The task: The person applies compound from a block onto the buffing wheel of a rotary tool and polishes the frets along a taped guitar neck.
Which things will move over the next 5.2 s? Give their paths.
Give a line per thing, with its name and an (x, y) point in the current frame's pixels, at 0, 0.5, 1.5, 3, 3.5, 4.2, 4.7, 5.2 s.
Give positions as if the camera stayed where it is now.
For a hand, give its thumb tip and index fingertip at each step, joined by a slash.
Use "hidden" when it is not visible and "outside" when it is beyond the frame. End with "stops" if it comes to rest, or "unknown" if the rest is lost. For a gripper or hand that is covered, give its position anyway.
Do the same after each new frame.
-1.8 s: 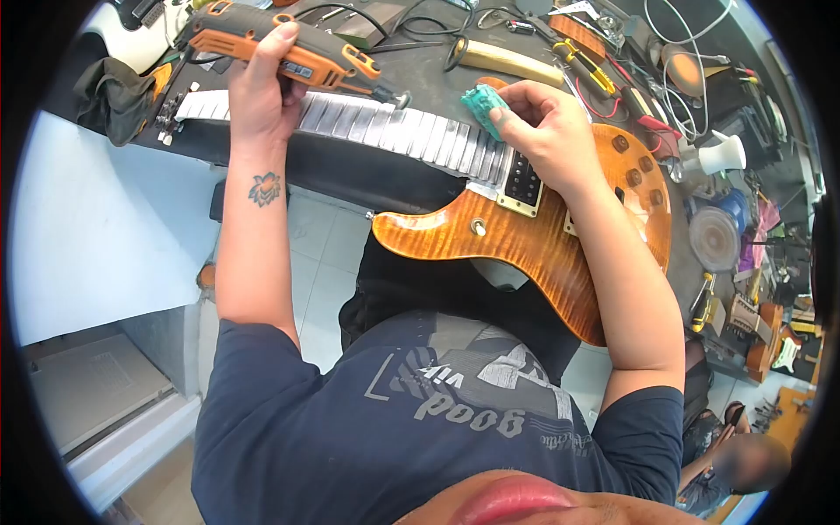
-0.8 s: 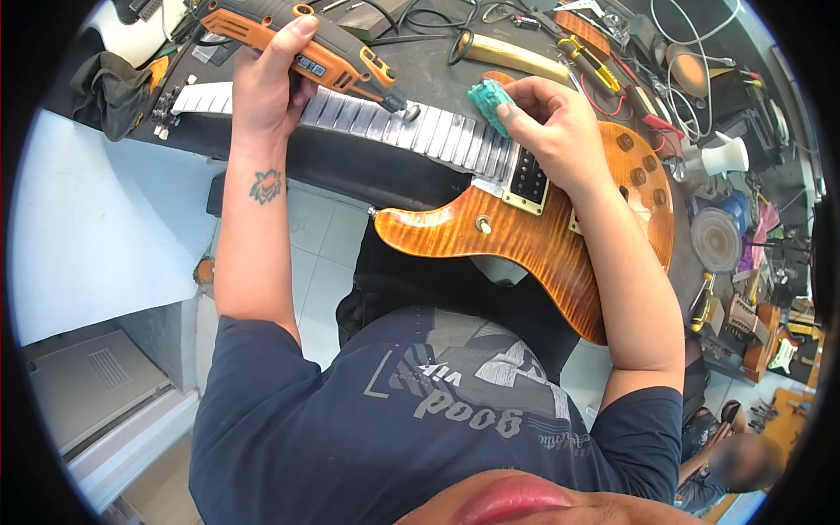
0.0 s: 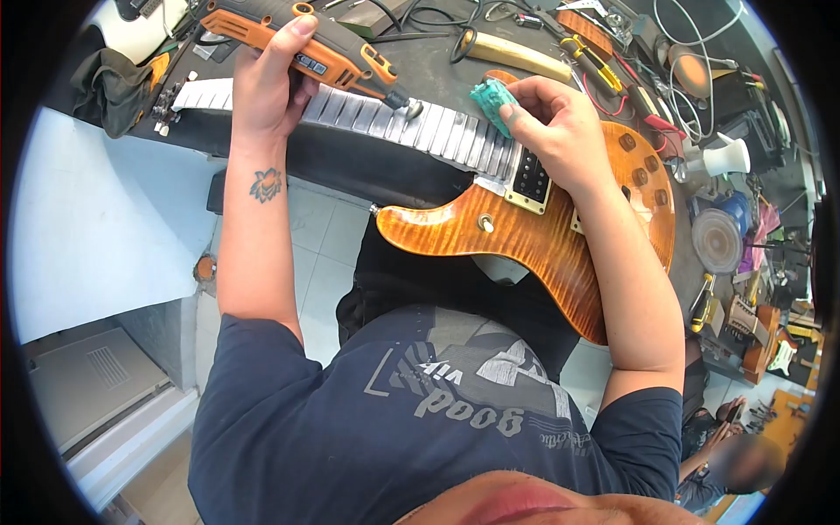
orange and grey rotary tool: (302, 43) (303, 51) (300, 58) (296, 38) (295, 38) (293, 48) (294, 40) (275, 37)
left hand: (300, 24)/(312, 27) (298, 25)/(313, 29) (300, 27)/(315, 36) (289, 13)/(295, 23) (285, 16)/(294, 25) (280, 15)/(294, 20) (283, 18)/(290, 24) (268, 19)/(275, 12)

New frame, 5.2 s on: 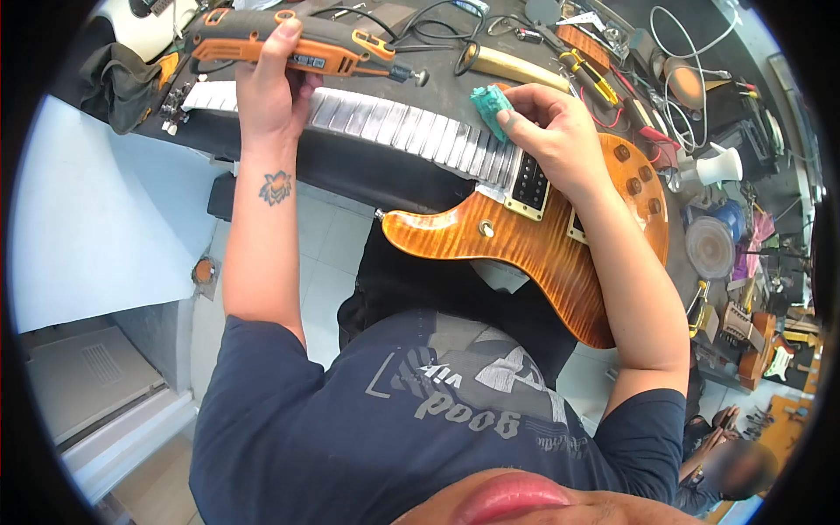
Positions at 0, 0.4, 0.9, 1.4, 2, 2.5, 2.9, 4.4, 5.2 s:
orange and grey rotary tool: (291, 43) (285, 61) (275, 60) (290, 61) (291, 61) (281, 47) (285, 47) (283, 58) (288, 50)
green polishing compound block: (493, 110) (444, 88) (452, 94) (444, 93) (444, 92) (455, 88) stops
left hand: (286, 26)/(292, 19) (289, 58)/(285, 35) (281, 55)/(277, 38) (309, 50)/(299, 43) (307, 56)/(293, 36) (280, 32)/(279, 30) (292, 29)/(293, 28) (274, 43)/(290, 44) (290, 30)/(292, 32)
right hand: (499, 115)/(496, 103) (448, 96)/(453, 85) (455, 104)/(460, 93) (447, 103)/(455, 94) (449, 104)/(456, 93) (456, 97)/(466, 90) stops

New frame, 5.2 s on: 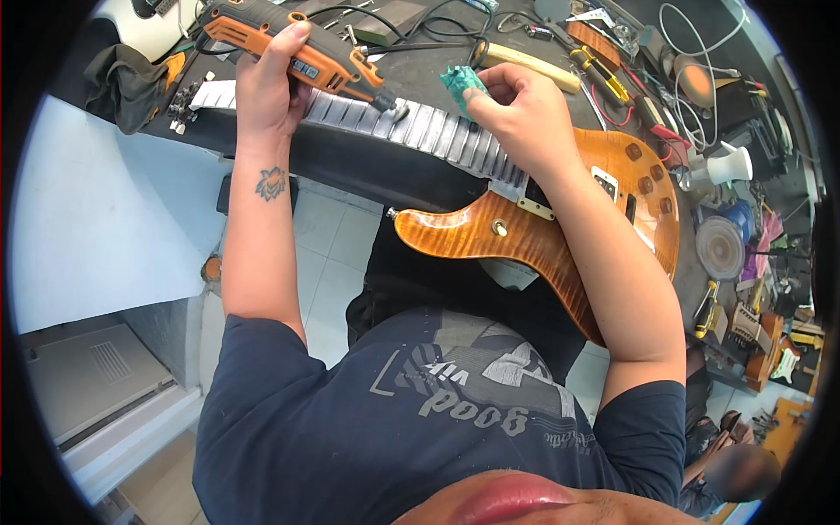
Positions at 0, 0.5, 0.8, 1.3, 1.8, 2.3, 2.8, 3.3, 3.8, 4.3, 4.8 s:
left hand: (299, 28)/(301, 30) (293, 15)/(298, 23) (289, 16)/(293, 23) (291, 14)/(297, 21) (288, 15)/(296, 22) (283, 14)/(293, 28) (275, 28)/(291, 35) (272, 31)/(287, 35) (274, 24)/(279, 23) (300, 62)/(295, 38) (313, 63)/(301, 40)
right hand: (468, 97)/(476, 89) (468, 97)/(476, 89) (467, 99)/(475, 90) (468, 100)/(475, 90) (468, 101)/(474, 91) (466, 100)/(473, 91) (469, 98)/(474, 91) (468, 100)/(474, 91) (462, 104)/(467, 94) (455, 104)/(462, 91) (453, 106)/(459, 90)

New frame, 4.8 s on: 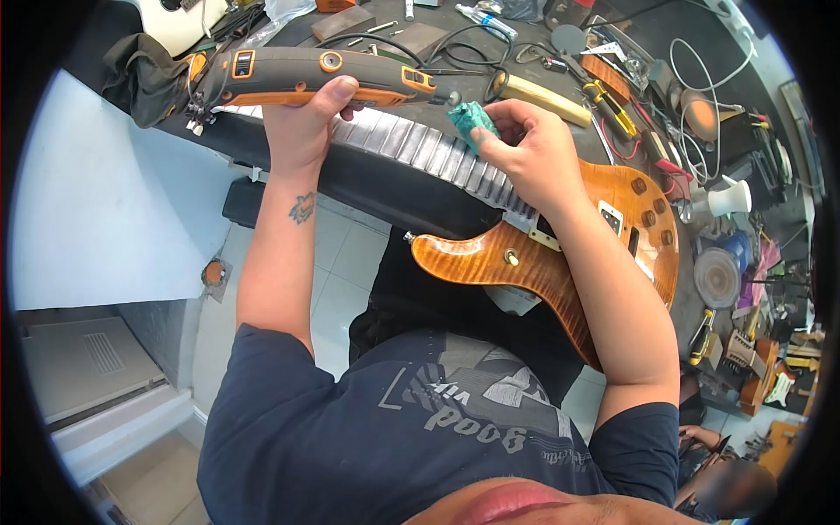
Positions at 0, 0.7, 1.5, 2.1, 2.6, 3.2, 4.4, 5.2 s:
orange and grey rotary tool: (325, 76) (325, 76) (308, 52) (305, 55) (303, 61) (299, 70) (295, 51) (294, 51)
left hand: (347, 83)/(336, 58) (348, 84)/(335, 61) (310, 31)/(311, 42) (306, 34)/(310, 45) (303, 32)/(310, 46) (297, 41)/(303, 57) (285, 28)/(293, 33) (289, 32)/(296, 40)

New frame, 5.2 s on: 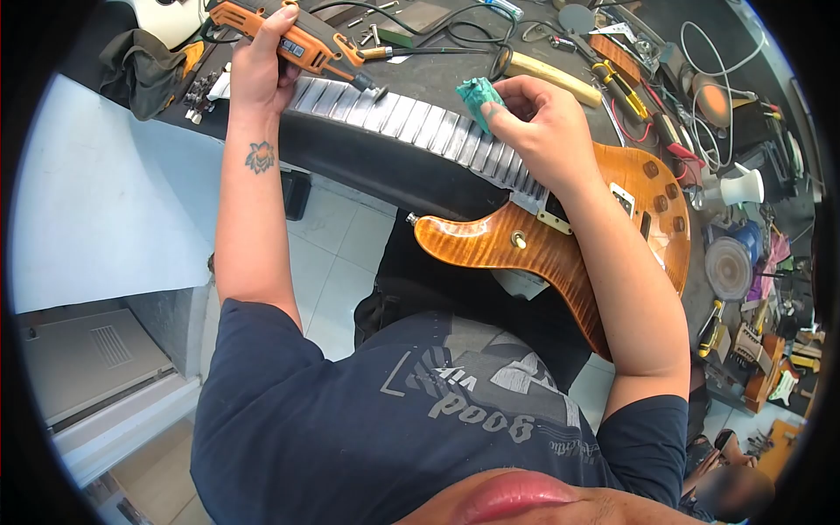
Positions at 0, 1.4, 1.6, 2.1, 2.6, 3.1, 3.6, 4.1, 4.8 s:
orange and grey rotary tool: (289, 33) (283, 49) (282, 45) (279, 28) (275, 33) (274, 55) (279, 55) (282, 55) (267, 36)
green polishing compound block: (480, 101) (480, 100) (479, 100) (482, 103) (480, 83) (451, 77) (443, 85) (443, 85) (454, 82)
left hand: (282, 14)/(291, 22) (268, 26)/(282, 29) (270, 18)/(283, 22) (257, 13)/(275, 9) (267, 32)/(284, 8) (305, 67)/(302, 24) (315, 76)/(311, 29) (312, 74)/(312, 27) (279, 25)/(282, 21)
right hand: (485, 111)/(490, 100) (485, 110)/(489, 98) (485, 110)/(488, 99) (487, 113)/(489, 104) (480, 94)/(489, 83) (447, 94)/(463, 77) (443, 98)/(460, 79) (443, 98)/(458, 80) (452, 93)/(465, 80)

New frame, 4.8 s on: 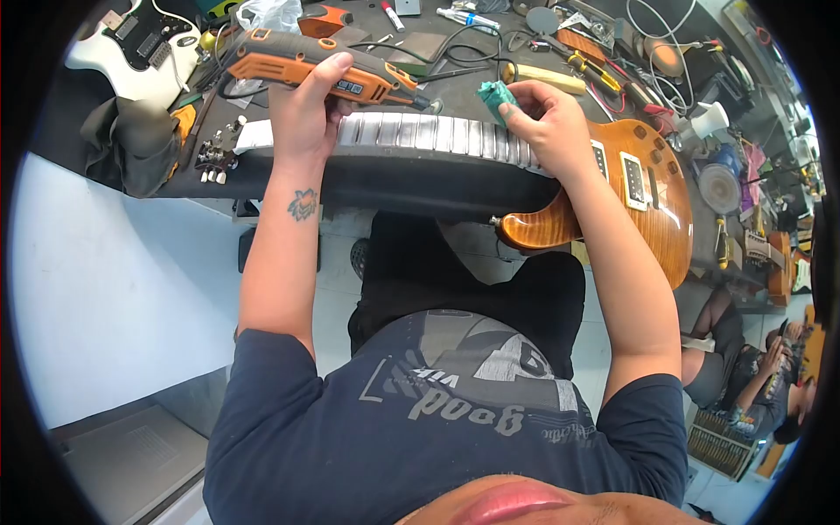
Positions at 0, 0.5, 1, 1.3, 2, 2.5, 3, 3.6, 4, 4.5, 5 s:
left hand: (340, 59)/(337, 57) (335, 56)/(328, 53) (335, 59)/(328, 52) (336, 59)/(330, 51) (335, 61)/(333, 58) (335, 62)/(335, 63) (339, 52)/(337, 51) (319, 47)/(316, 49) (323, 47)/(319, 51) (318, 48)/(314, 51) (313, 53)/(316, 57)

